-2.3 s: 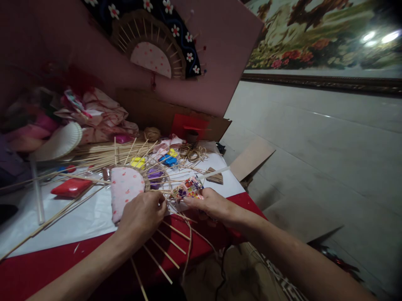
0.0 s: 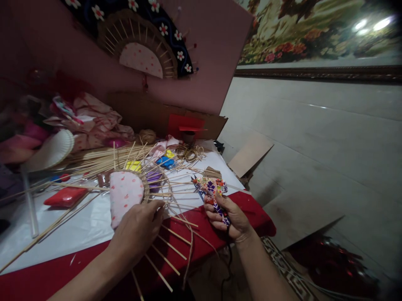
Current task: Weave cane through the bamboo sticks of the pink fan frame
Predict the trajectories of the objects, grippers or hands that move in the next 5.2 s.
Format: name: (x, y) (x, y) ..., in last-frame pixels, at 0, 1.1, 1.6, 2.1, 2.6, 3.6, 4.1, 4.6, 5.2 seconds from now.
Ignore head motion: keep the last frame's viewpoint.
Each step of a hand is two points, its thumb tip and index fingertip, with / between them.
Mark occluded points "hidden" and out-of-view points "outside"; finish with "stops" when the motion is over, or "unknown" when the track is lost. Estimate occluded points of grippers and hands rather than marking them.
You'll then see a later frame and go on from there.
floral-patterned hot glue gun: (214, 191) (213, 192) (213, 191) (212, 192) (212, 192) (212, 191) (229, 183) (221, 183) (218, 183)
left hand: (160, 208)/(166, 211) (158, 213)/(165, 208) (157, 216)/(165, 211) (154, 216)/(165, 208) stops
right hand: (215, 194)/(207, 200) (214, 194)/(206, 201) (214, 195)/(207, 201) (213, 195)/(207, 202) (214, 195)/(206, 201) (213, 194)/(206, 200) (226, 183)/(219, 188) (225, 189)/(222, 182) (221, 191)/(219, 179)

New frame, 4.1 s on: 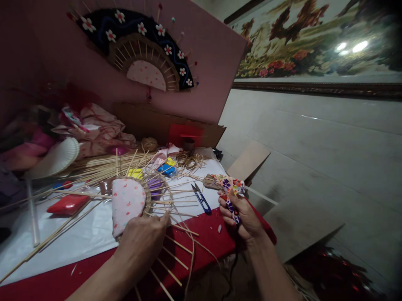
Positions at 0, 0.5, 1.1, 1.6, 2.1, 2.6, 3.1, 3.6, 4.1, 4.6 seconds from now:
floral-patterned hot glue gun: (230, 191) (221, 191) stops
long thin cane strand: (185, 226) (186, 224) (185, 225) (186, 227) (175, 212) (175, 212) (174, 212) (184, 225) stops
left hand: (155, 224)/(166, 218) (155, 223)/(166, 220) (154, 224)/(165, 220) (155, 223)/(166, 220) (157, 223)/(168, 214) (157, 223)/(169, 213) (156, 224)/(166, 218) (156, 224)/(166, 219) (156, 221)/(165, 218) (153, 215)/(161, 213)
right hand: (226, 191)/(220, 195) (225, 196)/(222, 190) (221, 198)/(219, 187) (197, 215)/(189, 209) (177, 214)/(170, 213) (175, 215)/(169, 214) (177, 213)/(170, 213) (196, 202)/(199, 209) (196, 204)/(195, 213) (196, 204)/(195, 214)

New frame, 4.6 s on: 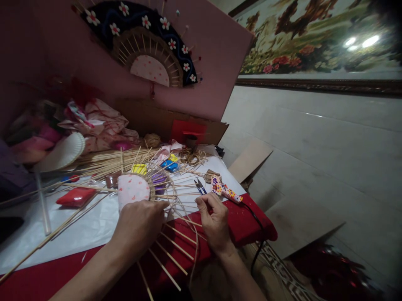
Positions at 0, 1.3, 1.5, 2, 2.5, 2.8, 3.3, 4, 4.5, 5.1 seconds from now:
pink fan frame with bamboo sticks: (143, 198) (148, 195) (149, 193) (142, 188) (130, 182) (125, 181) (115, 178) (117, 178) (119, 177) (125, 180)
long thin cane strand: (189, 218) (185, 215) (184, 213) (197, 214) (196, 216) (194, 219) (204, 222) (194, 202) (206, 228) (168, 238)
left hand: (158, 208)/(165, 207) (145, 190)/(136, 187) (145, 187)/(142, 188) (145, 183)/(144, 181) (126, 174)/(131, 170) (121, 173)/(124, 165) (112, 169)/(110, 160) (112, 170)/(114, 163) (113, 170)/(116, 165) (119, 171)/(123, 167)
right hand: (200, 198)/(199, 208) (187, 206)/(189, 218) (184, 208)/(185, 217) (201, 203)/(196, 212) (207, 201)/(188, 207) (209, 219)/(189, 228) (210, 225)/(206, 237) (219, 218)/(217, 228) (216, 239)/(208, 237) (173, 265)/(163, 259)

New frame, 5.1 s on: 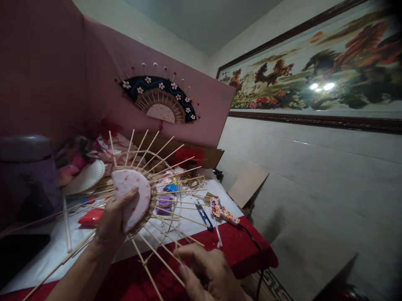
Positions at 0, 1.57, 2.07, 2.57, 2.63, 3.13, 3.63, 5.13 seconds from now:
long thin cane strand: (177, 248) (181, 204) (180, 204) (180, 211) (179, 211) (192, 222) (197, 226) (177, 220)
right hand: (182, 270)/(173, 267) (189, 207)/(182, 204) (189, 210)/(179, 207) (186, 212)/(183, 216) (187, 215)/(182, 218) (198, 226)/(193, 225) (203, 230)/(199, 232) (181, 220)/(185, 227)

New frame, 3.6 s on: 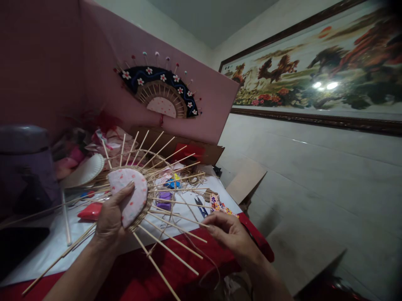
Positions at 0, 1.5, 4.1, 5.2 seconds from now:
pink fan frame with bamboo sticks: (139, 196) (143, 199) (146, 198) (144, 207)
long thin cane strand: (199, 222) (179, 216) (174, 223) (175, 238)
left hand: (136, 188)/(137, 183) (141, 191)/(145, 187) (143, 189)/(146, 186) (147, 196)/(128, 184)
right hand: (204, 226)/(200, 228) (183, 216)/(186, 222) (174, 237)/(175, 224) (182, 244)/(174, 242)

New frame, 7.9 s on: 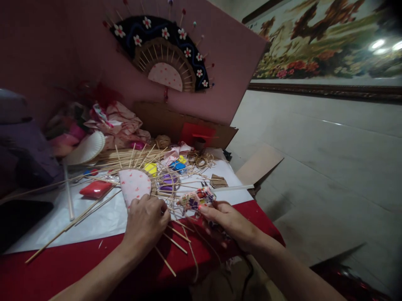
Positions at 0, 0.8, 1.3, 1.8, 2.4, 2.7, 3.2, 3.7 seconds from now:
floral-patterned hot glue gun: (200, 201) (191, 201) (190, 202) (190, 202) (191, 203) (195, 202) (192, 204) (206, 195)
right hand: (198, 206)/(204, 226) (188, 204)/(189, 220) (187, 204)/(188, 221) (188, 204)/(190, 221) (189, 202)/(190, 220) (191, 201)/(192, 219) (189, 204)/(189, 221) (203, 197)/(204, 213)

